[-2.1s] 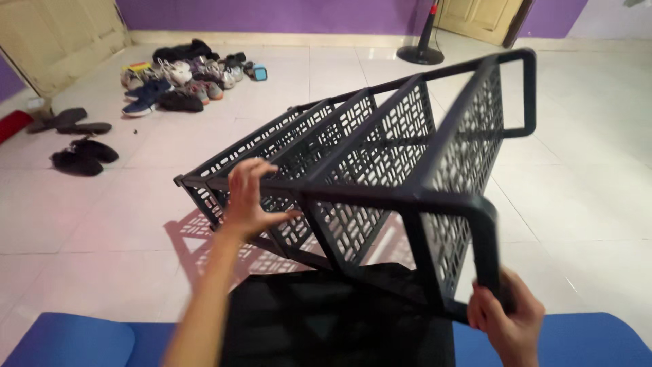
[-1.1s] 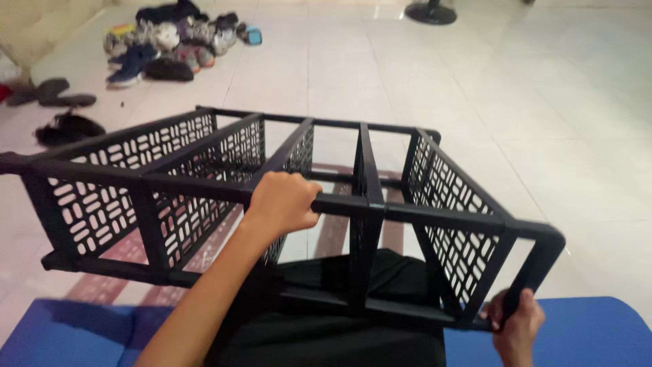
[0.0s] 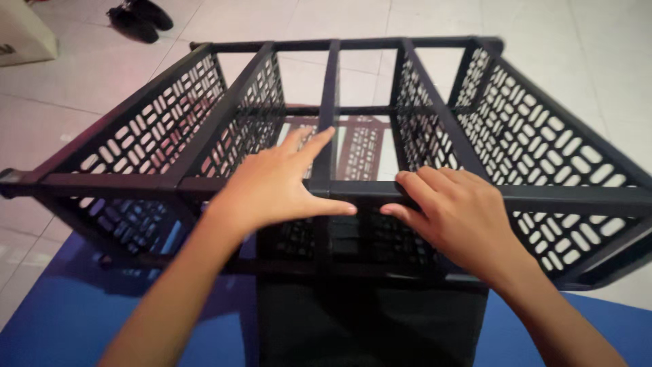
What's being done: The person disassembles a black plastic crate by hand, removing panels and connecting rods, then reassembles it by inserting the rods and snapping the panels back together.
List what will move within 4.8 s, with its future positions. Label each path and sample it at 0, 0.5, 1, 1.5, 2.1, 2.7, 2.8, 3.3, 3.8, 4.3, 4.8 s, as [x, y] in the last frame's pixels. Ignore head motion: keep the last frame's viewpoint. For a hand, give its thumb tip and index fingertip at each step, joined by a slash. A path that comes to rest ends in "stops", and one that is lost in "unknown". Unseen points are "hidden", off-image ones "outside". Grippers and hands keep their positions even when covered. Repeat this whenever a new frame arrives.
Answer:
black plastic rack, three-shelf section: [209, 138] [205, 132] [229, 141] [200, 148] [208, 143] [227, 149] [226, 152] [241, 146] [246, 145] [243, 150] [243, 141]
black plastic rack, two-shelf section with handles: [494, 153] [480, 118] [471, 125] [458, 138] [469, 143] [488, 128] [489, 128] [498, 129] [499, 124] [494, 124] [487, 120]
left hand: [350, 215]/[329, 130] [352, 231]/[340, 194] [356, 232]/[358, 183] [363, 228]/[357, 170] [366, 227]/[368, 177] [376, 212]/[366, 165] [374, 212]/[364, 164] [371, 209]/[364, 161] [374, 209]/[366, 166] [375, 208]/[363, 169] [376, 204]/[364, 168]
right hand: [387, 210]/[402, 182] [415, 230]/[446, 208] [360, 226]/[396, 206] [364, 216]/[373, 185] [371, 217]/[387, 197] [379, 203]/[396, 186] [376, 202]/[384, 182] [372, 202]/[388, 184] [377, 203]/[392, 184] [376, 201]/[389, 182] [374, 199]/[384, 180]

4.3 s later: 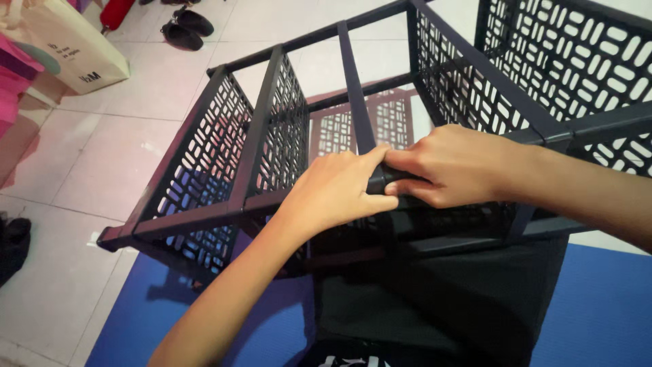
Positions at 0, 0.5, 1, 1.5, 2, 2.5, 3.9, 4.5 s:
black plastic rack, three-shelf section: [255, 158] [254, 149] [233, 139] [250, 109] [257, 110] [237, 141] [228, 151] [222, 143]
black plastic rack, two-shelf section with handles: [525, 92] [516, 88] [513, 81] [491, 66] [502, 62] [522, 106] [506, 102] [516, 99]
left hand: [394, 201]/[380, 159] [394, 196]/[380, 158] [393, 180]/[387, 144] [392, 171]/[384, 128] [391, 164]/[376, 120] [374, 259]/[355, 221] [380, 252]/[361, 230] [371, 242]/[367, 211]
right hand: [394, 193]/[408, 171] [392, 191]/[402, 169] [390, 170]/[410, 152] [392, 162]/[411, 146] [399, 148]/[421, 128] [409, 251]/[405, 216] [389, 141]/[366, 126] [388, 222]/[387, 195]

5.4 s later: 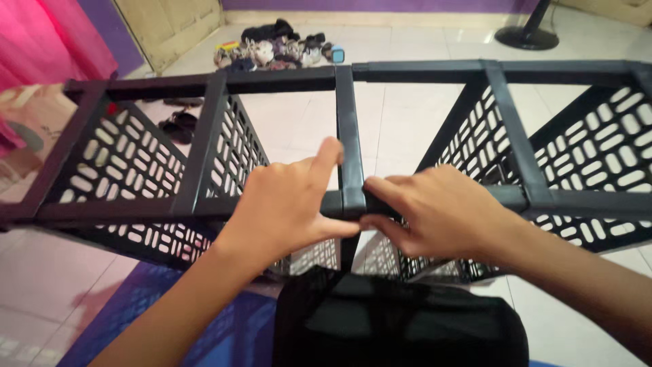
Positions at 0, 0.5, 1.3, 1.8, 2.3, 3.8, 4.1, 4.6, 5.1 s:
black plastic rack, three-shelf section: [199, 168] [214, 169] [223, 162] [220, 150] [216, 153] [254, 191] [260, 199] [257, 211] [256, 204]
black plastic rack, two-shelf section with handles: [530, 163] [491, 166] [472, 163] [495, 164] [503, 159] [465, 193] [461, 206] [440, 204] [439, 203]
black plastic connecting rod: hidden hidden hidden hidden hidden [378, 300] [385, 297] [381, 292] [379, 283]
left hand: [359, 228]/[333, 160] [362, 179]/[360, 134] [360, 171]/[360, 130] [338, 161]/[328, 129] [348, 159]/[339, 113] [344, 182]/[331, 173] [346, 178]/[332, 169] [334, 190]/[323, 183] [335, 282]/[313, 267]
right hand: [374, 226]/[375, 195] [360, 174]/[377, 158] [360, 166]/[374, 149] [380, 111]/[386, 100] [349, 146]/[375, 128] [358, 304]/[368, 292] [363, 303]/[374, 297] [361, 295]/[369, 286] [356, 287]/[365, 280]

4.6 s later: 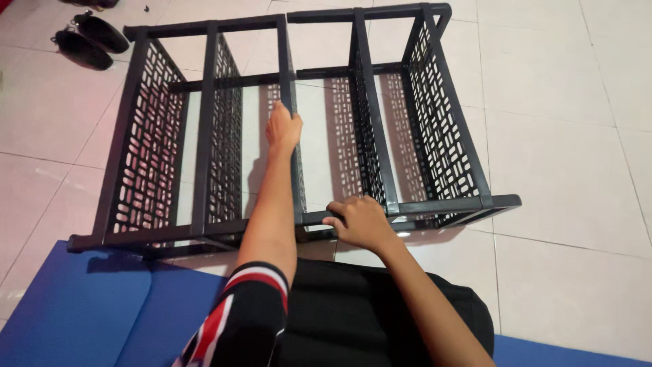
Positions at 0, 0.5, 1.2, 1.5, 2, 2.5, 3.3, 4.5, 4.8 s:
black plastic rack, three-shelf section: [209, 143] [203, 135] [169, 139] [161, 132] [182, 146] [192, 135] [194, 132] [192, 131] [190, 141]
black plastic rack, two-shelf section with handles: [407, 122] [406, 121] [454, 112] [474, 125] [472, 135] [465, 139] [470, 120] [488, 115] [509, 138]
black plastic connecting rod: [346, 215] [345, 207] [371, 104] [404, 161] [408, 167] [408, 169] [410, 161] [432, 134] [430, 129]
left hand: [296, 114]/[282, 106] [300, 209]/[278, 196] [302, 138]/[285, 107] [319, 192]/[312, 124] [345, 191]/[343, 145] [343, 190]/[347, 149] [348, 186]/[345, 147] [326, 181]/[318, 155] [331, 166]/[315, 116]
right hand: [327, 220]/[335, 210] [322, 213]/[331, 204] [343, 120]/[365, 106] [369, 177]/[399, 162] [344, 175]/[341, 151] [341, 178]/[347, 160] [344, 181]/[356, 165] [391, 139]/[389, 120] [378, 149]/[381, 112]

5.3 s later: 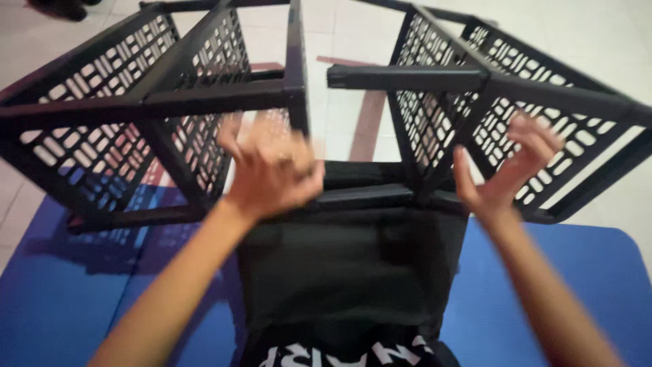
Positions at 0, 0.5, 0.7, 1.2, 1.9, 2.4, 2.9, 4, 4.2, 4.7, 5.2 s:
black plastic rack, three-shelf section: [168, 107] [182, 113] [180, 118] [165, 92] [158, 90] [160, 81] [166, 94] stops
black plastic rack, two-shelf section with handles: [494, 112] [491, 108] [507, 100] [522, 100] [493, 129] [477, 126] [497, 125] [595, 132] [578, 133] [505, 131] [442, 129]
black plastic connecting rod: [405, 77] [382, 83] [406, 71] [428, 70] [388, 124] [368, 119] [367, 123] [549, 241] [525, 276] [455, 307] [455, 307]
left hand: [324, 161]/[313, 153] [319, 176]/[281, 145] [314, 180]/[287, 144] [298, 144]/[266, 104] [256, 168]/[227, 161] [259, 174]/[243, 180] [421, 150]/[422, 92] [556, 183]/[565, 134] [574, 149]/[600, 114] [532, 139]/[519, 112] [451, 164]/[437, 143]
right hand: [451, 140]/[506, 121] [423, 172]/[452, 148] [447, 162]/[477, 135] [473, 160]/[499, 136] [428, 197]/[450, 183] [414, 196]/[432, 180] [401, 208]/[426, 182] [510, 260]/[514, 240] [502, 283]/[519, 278] [553, 264]/[550, 250] [545, 196]/[545, 199]

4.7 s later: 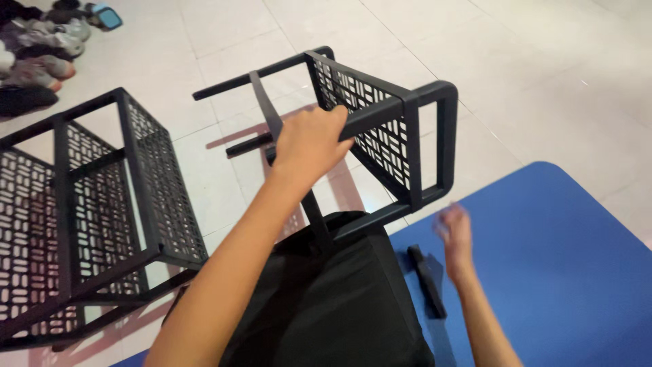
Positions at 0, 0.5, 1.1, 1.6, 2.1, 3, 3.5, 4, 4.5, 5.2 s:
black plastic rack, three-shelf section: [81, 214] [81, 214] [81, 214] [81, 214] [81, 214] [81, 214] [61, 227] [71, 226] [101, 196] [156, 199]
black plastic rack, two-shelf section with handles: [336, 143] [303, 156] [226, 126] [290, 91] [392, 80] [391, 87] [385, 101] stops
left hand: [353, 141]/[333, 127] [301, 187]/[283, 176] [197, 198]/[183, 206] [301, 190]/[276, 180] [404, 180]/[382, 162] [245, 183]/[231, 169] [156, 239]/[131, 245] [157, 196]/[150, 206] [96, 193]/[110, 195] [64, 246]/[63, 250]
right hand: [452, 215]/[451, 204] [401, 172]/[403, 174] [281, 125]/[289, 106] [343, 124]/[339, 107] [474, 137]/[466, 125] [408, 169]/[416, 149] [237, 262]/[235, 242] [257, 253]/[269, 235] [231, 176]/[242, 169] [224, 313]/[218, 294]

